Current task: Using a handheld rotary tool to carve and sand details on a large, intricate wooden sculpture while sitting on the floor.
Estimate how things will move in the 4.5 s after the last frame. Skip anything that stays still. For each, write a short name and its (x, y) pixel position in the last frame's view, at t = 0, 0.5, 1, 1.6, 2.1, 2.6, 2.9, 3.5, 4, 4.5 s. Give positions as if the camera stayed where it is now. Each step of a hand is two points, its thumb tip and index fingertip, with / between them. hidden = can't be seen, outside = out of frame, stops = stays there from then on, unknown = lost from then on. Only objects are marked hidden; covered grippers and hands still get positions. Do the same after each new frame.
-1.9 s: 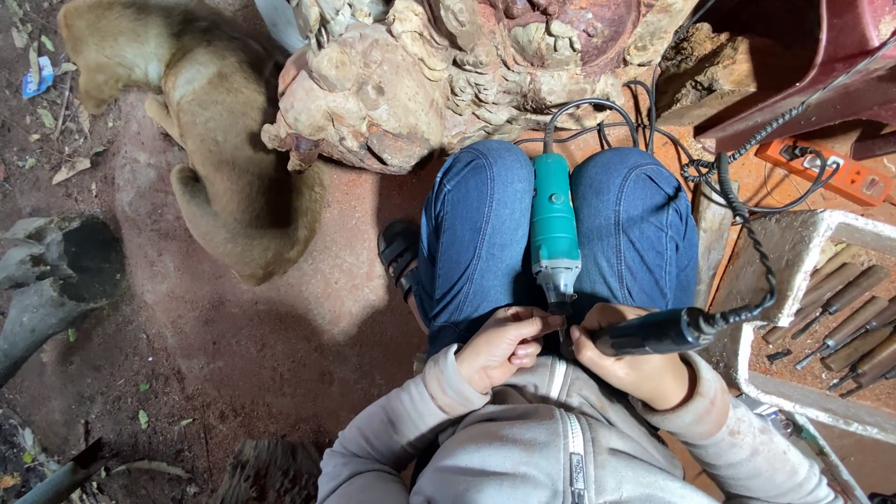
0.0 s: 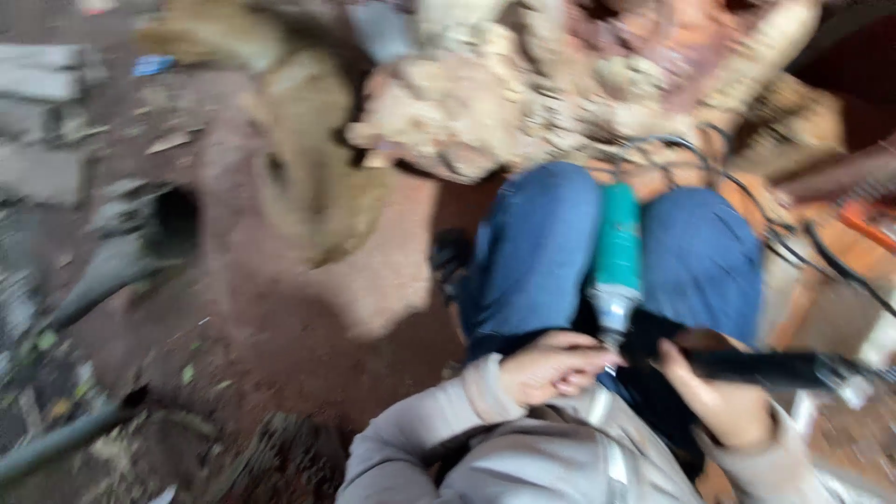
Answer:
teal electric die grinder: (617, 255) (599, 250) (618, 257) (603, 246) (606, 250) stops
black rotary handpiece with coiled cord: (756, 368) hidden hidden (730, 369) (709, 368) (689, 367) (682, 370) (705, 363) (702, 415) (688, 393)
left hand: (605, 356)/(613, 364) (592, 342)/(599, 347) (607, 350)/(620, 357) (591, 338)/(591, 341) (598, 343)/(591, 349) (606, 347)/(591, 353) stops

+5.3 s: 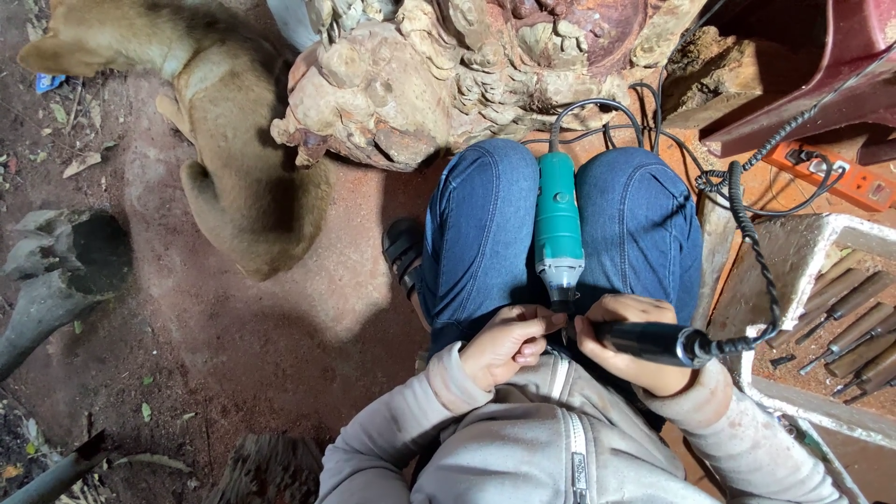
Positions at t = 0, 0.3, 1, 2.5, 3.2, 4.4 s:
black rotary handpiece with coiled cord: (647, 342) (644, 356) (669, 349) (658, 355) (661, 342) (662, 356)

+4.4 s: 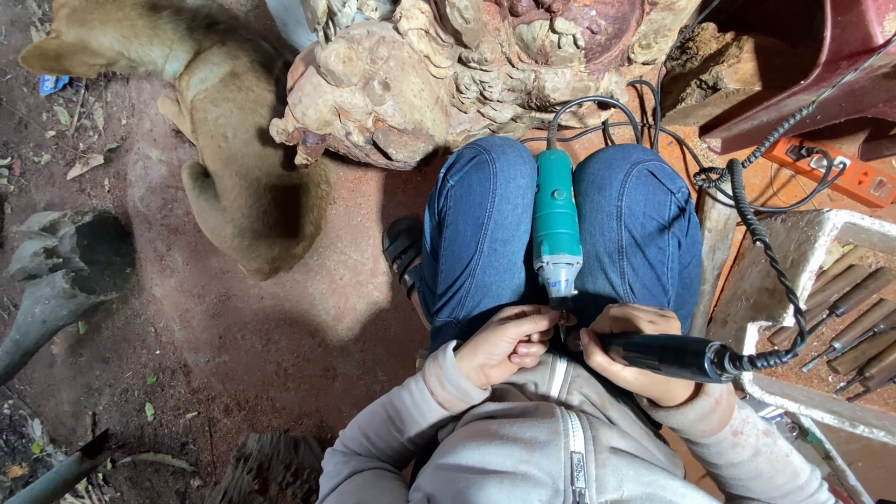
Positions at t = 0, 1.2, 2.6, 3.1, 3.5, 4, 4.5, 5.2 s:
teal electric die grinder: (556, 220) (555, 220) (560, 230) (596, 264) (625, 264) (601, 258) (630, 238) (622, 260)
black rotary handpiece with coiled cord: (661, 356) (664, 337) (779, 345) (865, 373) outside outside outside outside
left hand: (557, 314)/(549, 322) (558, 319)/(551, 323) (533, 296)/(540, 266) (569, 287)/(585, 240) (625, 255)/(607, 240) (623, 242)/(600, 224) (653, 200)/(625, 190) outside
right hand: (587, 327)/(596, 346) (586, 312)/(596, 332) (680, 318)/(687, 332) (753, 336)/(753, 348) outside outside outside (889, 380)/(885, 392)

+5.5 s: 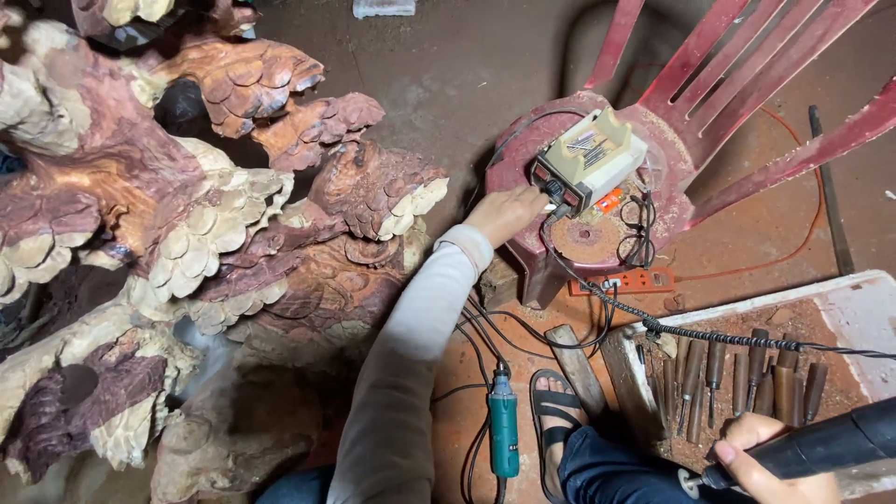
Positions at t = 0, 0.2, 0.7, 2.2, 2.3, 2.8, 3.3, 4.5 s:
black rotary handpiece with coiled cord: (812, 448) (798, 428) (633, 358) (473, 410) (473, 411) (475, 410) (467, 401) (504, 496)
left hand: (533, 207)/(535, 201) (516, 223)/(525, 211) (445, 411)/(456, 403) (415, 407)/(423, 391) (415, 408)/(424, 392) (419, 409)/(426, 396) (424, 412)/(428, 398) (410, 404)/(417, 384)
right hand: (723, 451)/(731, 467) (703, 441)/(709, 458) (549, 401)/(554, 411) (421, 443)/(441, 449) (420, 444)/(439, 449) (428, 445)/(442, 442) (425, 434)/(438, 438) (423, 472)/(442, 480)

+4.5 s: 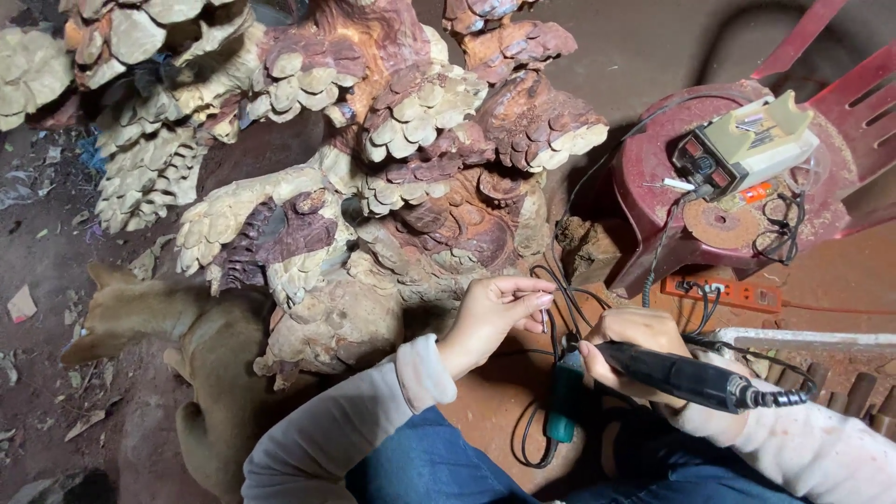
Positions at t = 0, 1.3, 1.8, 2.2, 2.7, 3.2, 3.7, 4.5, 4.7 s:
black rotary handpiece with coiled cord: (669, 374) (650, 362) (673, 362) (662, 445) (644, 447) (646, 445) (646, 445) (666, 439) (674, 415)
small metal carving bit: (543, 319) (551, 321) (546, 321) (549, 325) (553, 328) stops
left hand: (548, 298)/(552, 286) (554, 296)/(556, 289) (548, 296)/(551, 289) (548, 306)/(556, 297) (551, 307)/(558, 301) (550, 307)/(557, 302) (553, 310)/(559, 305) (555, 313)/(561, 307) (558, 315)/(564, 308)
right hand: (584, 340)/(592, 356) (581, 324)/(597, 347) (591, 321)/(606, 339) (579, 370)/(591, 371) (568, 384)/(581, 371) (574, 373)/(584, 364) (574, 374)/(582, 369) (577, 371)/(586, 369) (581, 363)/(594, 364)

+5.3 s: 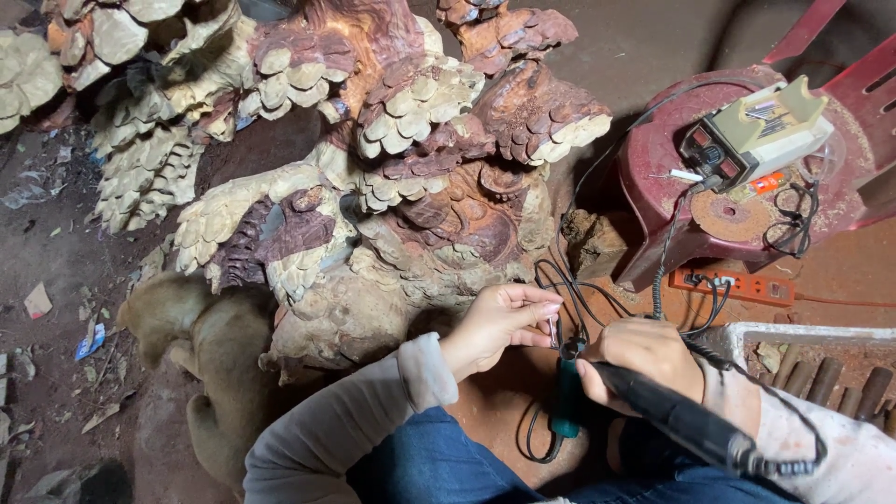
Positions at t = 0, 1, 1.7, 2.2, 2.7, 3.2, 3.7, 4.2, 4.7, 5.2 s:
black rotary handpiece with coiled cord: (672, 414) (674, 369) (659, 449) (675, 397) (667, 444) (677, 411) (668, 391) (659, 388) (655, 383) (666, 394)
right hand: (582, 364)/(597, 367) (584, 349)/(596, 355) (574, 378)/(580, 375) (583, 363)/(602, 369) (577, 381)/(587, 380) (584, 369)/(596, 372) stops

